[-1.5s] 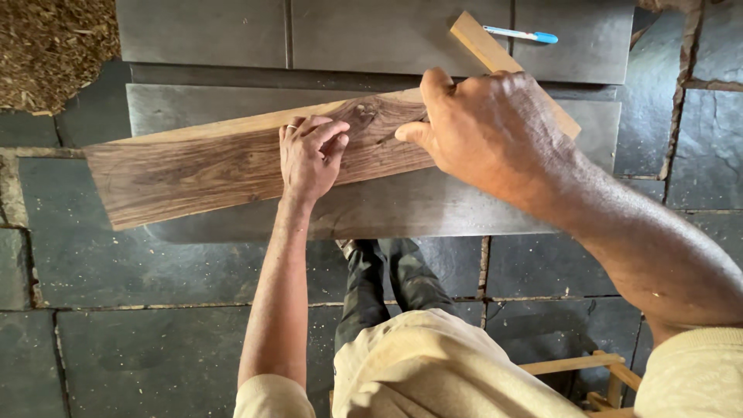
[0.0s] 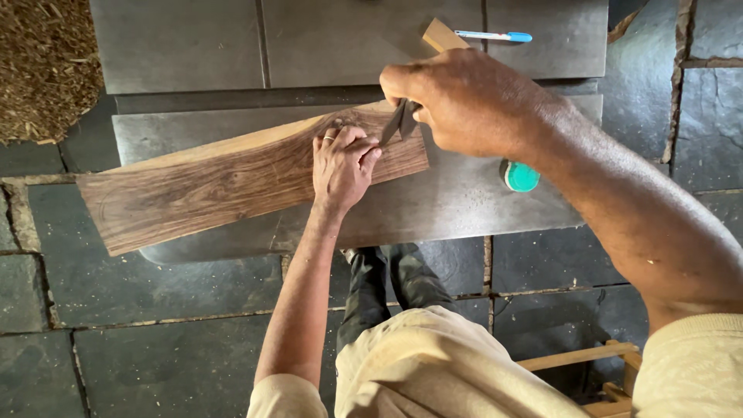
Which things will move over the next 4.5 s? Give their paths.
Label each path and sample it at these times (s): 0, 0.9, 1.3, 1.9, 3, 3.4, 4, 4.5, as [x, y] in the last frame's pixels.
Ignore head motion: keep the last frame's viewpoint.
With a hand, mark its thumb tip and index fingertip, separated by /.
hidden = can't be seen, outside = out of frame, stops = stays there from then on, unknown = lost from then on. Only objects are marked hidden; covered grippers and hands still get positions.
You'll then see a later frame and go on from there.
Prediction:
metal divider compass: [401, 116] [418, 130] [413, 133] [407, 137] [491, 97] [510, 114] [524, 149] [483, 150]
left hand: [379, 150]/[376, 143] [376, 151]/[374, 142] [366, 144]/[368, 137] [259, 219]/[250, 208] [472, 211]/[466, 210] [481, 229]/[465, 215] [483, 248]/[479, 221] [451, 230]/[438, 210]
right hand: [415, 117]/[404, 101] [407, 125]/[470, 103] [401, 138]/[446, 107] [430, 140]/[426, 128] [520, 95]/[485, 123] [495, 147]/[483, 158] [487, 196]/[488, 199] [477, 148]/[500, 68]

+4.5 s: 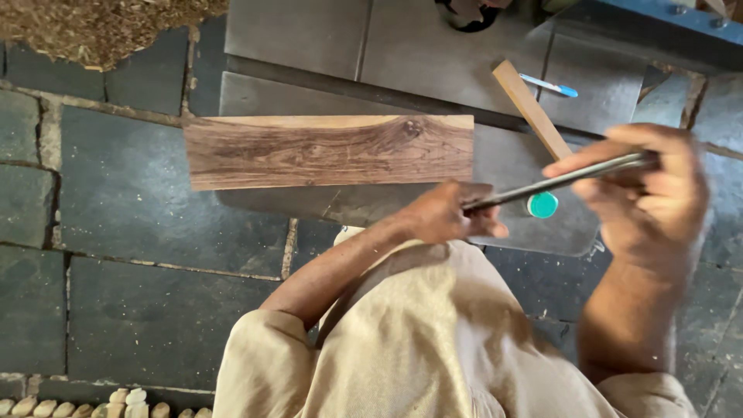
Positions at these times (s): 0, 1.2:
metal divider compass: [557, 182] [410, 137]
left hand: [501, 239]/[487, 222] [386, 157]/[385, 150]
right hand: [579, 180]/[610, 133] [404, 147]/[406, 127]

